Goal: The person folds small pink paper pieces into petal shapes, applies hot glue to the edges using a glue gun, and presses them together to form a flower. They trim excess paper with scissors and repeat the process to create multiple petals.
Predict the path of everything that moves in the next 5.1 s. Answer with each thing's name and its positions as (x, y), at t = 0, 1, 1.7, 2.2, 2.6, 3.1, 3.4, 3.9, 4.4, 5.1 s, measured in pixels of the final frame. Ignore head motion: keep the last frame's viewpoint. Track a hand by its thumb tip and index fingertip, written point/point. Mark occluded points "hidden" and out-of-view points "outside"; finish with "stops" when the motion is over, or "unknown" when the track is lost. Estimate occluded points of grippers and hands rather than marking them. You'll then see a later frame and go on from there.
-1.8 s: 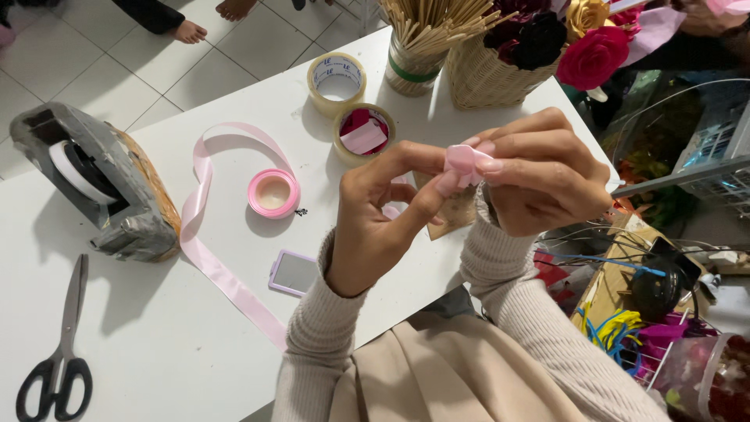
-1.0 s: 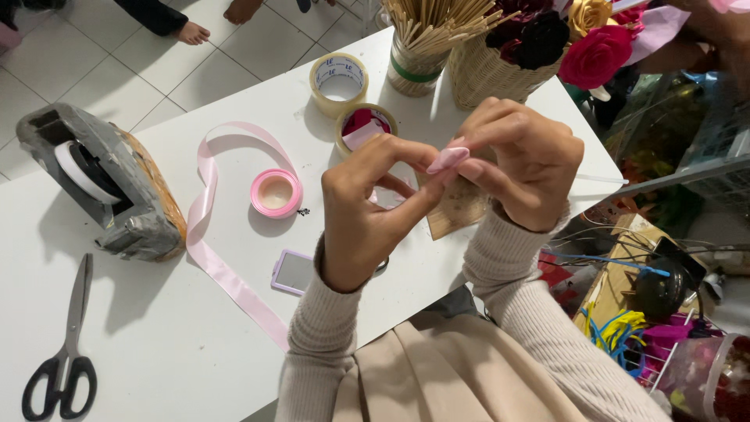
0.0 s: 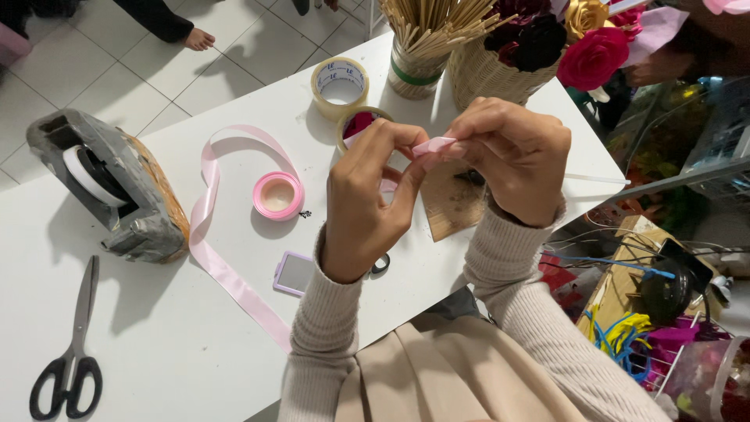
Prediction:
folded pink petal: (434, 147) (446, 149) (470, 99) (432, 141) (393, 154) (350, 156) (337, 167) (338, 159) (426, 187) (447, 181)
small black-handled scissors: (380, 261) (380, 261) (380, 261) (380, 261) (380, 261) (380, 261) (355, 251) (403, 241) (407, 299) (441, 300)
left hand: (431, 153)/(426, 154) (442, 156)/(437, 124) (419, 183)/(423, 158) (431, 168)/(408, 133) (401, 160)/(390, 155) (360, 159)/(349, 156) (337, 168)/(332, 166) (344, 160)/(329, 165) (432, 192)/(426, 197) (451, 185)/(454, 184)
right hand: (448, 144)/(457, 142) (450, 154)/(464, 137) (480, 101)/(499, 96) (448, 133)/(449, 122) (499, 127)/(506, 125) (371, 263)/(377, 235) (364, 269)/(391, 258) (415, 253)/(419, 228) (430, 284)/(424, 216) (434, 273)/(448, 242)

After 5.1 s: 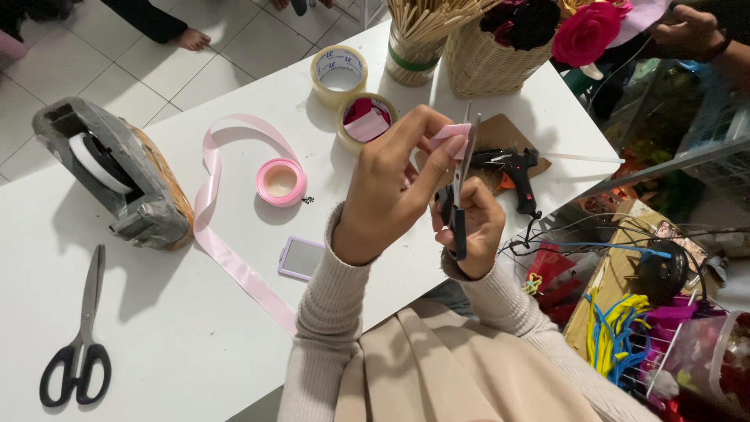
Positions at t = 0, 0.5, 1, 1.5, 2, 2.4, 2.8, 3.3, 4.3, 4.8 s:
folded pink petal: (452, 135) (460, 133) (425, 144) (426, 164) (428, 152) stops
small black-handled scissors: (458, 197) (467, 184) (533, 189) (568, 213) (572, 237) (558, 239) (540, 268) (518, 284) (505, 228) (510, 223)
left hand: (456, 139)/(458, 141) (476, 136)/(473, 138) (441, 151)/(436, 139) (432, 147)/(434, 146) (566, 225)/(583, 157) (563, 222)/(555, 208) (528, 256)/(521, 237) (476, 277)/(476, 276) (463, 253)/(454, 214) (473, 235)/(466, 232)
right hand: (440, 235)/(451, 210) (436, 221)/(453, 208) (498, 209)/(515, 209) (533, 226)/(551, 229) (572, 281)/(535, 267) (577, 283)/(530, 268) (551, 312)/(523, 286) (524, 310)/(512, 281) (522, 243)/(542, 216) (523, 251)/(557, 203)

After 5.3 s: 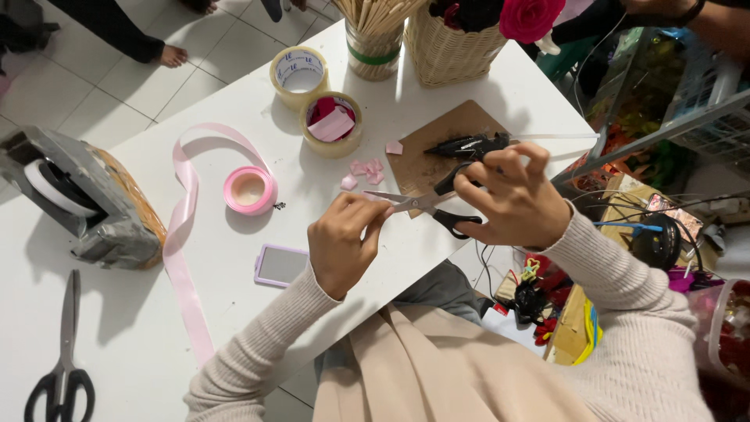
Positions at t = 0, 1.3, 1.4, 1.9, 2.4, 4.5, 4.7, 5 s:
small black-handled scissors: (424, 202) (402, 221) (404, 225) (410, 235) (416, 242) (357, 239) (364, 242) (364, 242)
left hand: (387, 208)/(389, 210) (371, 230)/(376, 234) (371, 235)/(376, 239) (374, 243)/(378, 249) (376, 246)/(378, 252) unknown
right hand: (447, 221)/(460, 188) (438, 233)/(432, 201) (440, 239)/(436, 207) (444, 249)/(445, 217) (449, 257)/(452, 227) (391, 237)/(387, 229) (405, 214)/(403, 211) (428, 205)/(429, 201)

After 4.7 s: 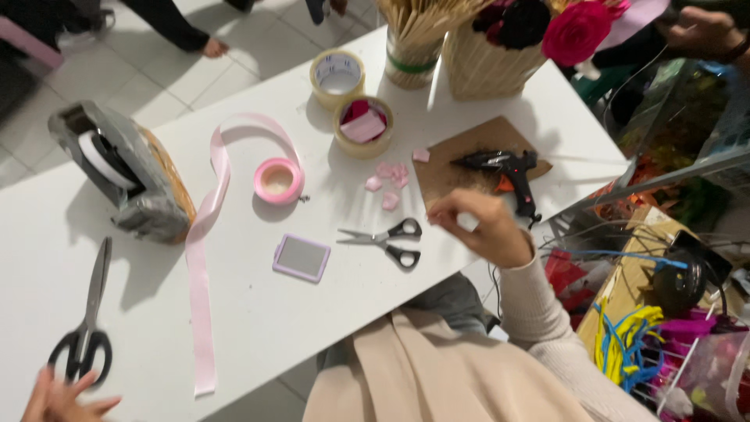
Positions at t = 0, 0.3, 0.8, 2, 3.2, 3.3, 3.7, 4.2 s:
pink rectangular piece: (363, 127) (363, 127) (365, 127) (362, 133) (404, 145) (410, 146) (443, 176) (444, 187)
black hot glue gun: (506, 168) (506, 168) (506, 168) (506, 168) (579, 175) (584, 186) (514, 216) (521, 212)
left hand: (62, 369)/(68, 350) (226, 286)/(231, 283) (356, 149)/(355, 138) (360, 135)/(363, 127) (395, 145)/(394, 139) (403, 144)/(405, 133) (425, 168)/(430, 161) (426, 177)/(430, 169)
right hand: (434, 219)/(432, 215) (458, 212)/(460, 208) (460, 213)/(458, 210) (438, 189)/(429, 167) (553, 188)/(563, 182) (557, 191)/(562, 185) (492, 219)/(503, 209) (495, 214)/(508, 219)

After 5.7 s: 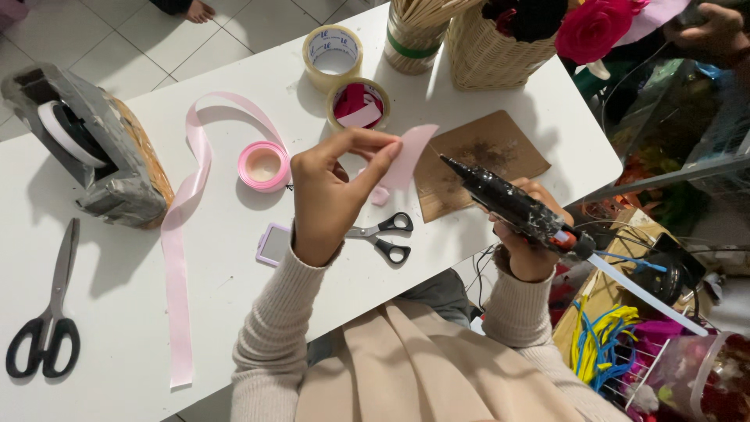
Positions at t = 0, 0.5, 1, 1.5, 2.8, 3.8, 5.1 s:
pink rectangular piece: (408, 156) (403, 146) (407, 148) (406, 146) (446, 154) (438, 143) (443, 151)
black hot glue gun: (519, 210) (482, 219) (476, 221) (478, 219) (513, 156) stops
left hand: (399, 149)/(397, 143) (392, 140)/(385, 138) (396, 143)/(390, 142) (394, 145)/(388, 144) (432, 153)/(429, 147) (428, 143)/(424, 141) (451, 171)/(441, 160)
right hand: (491, 219)/(498, 223) (461, 227)/(475, 232) (456, 228)/(474, 234) (461, 225)/(473, 230) (480, 191)/(496, 172) (448, 163)/(451, 158) (455, 168)/(466, 169)

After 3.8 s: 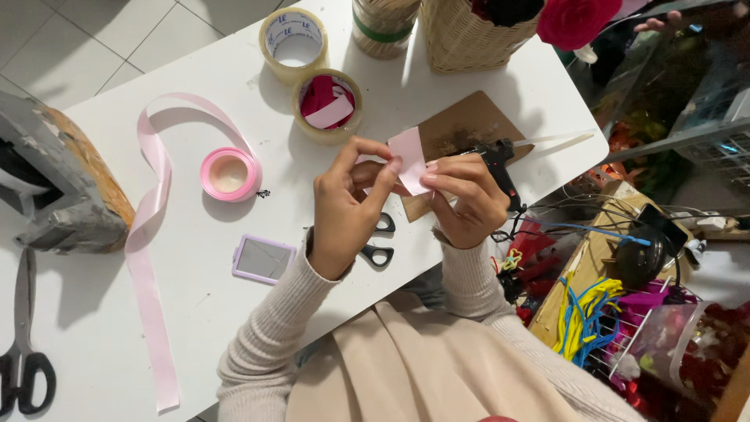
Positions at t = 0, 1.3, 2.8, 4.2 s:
pink rectangular piece: (409, 161) (415, 167) (410, 166) (410, 176)
left hand: (397, 161)/(393, 158) (424, 191)/(414, 177) (429, 188)/(421, 181) (421, 189)/(411, 179)
right hand: (421, 183)/(424, 176) (429, 185)/(442, 185) (430, 180)/(436, 183) (432, 187)/(439, 192)

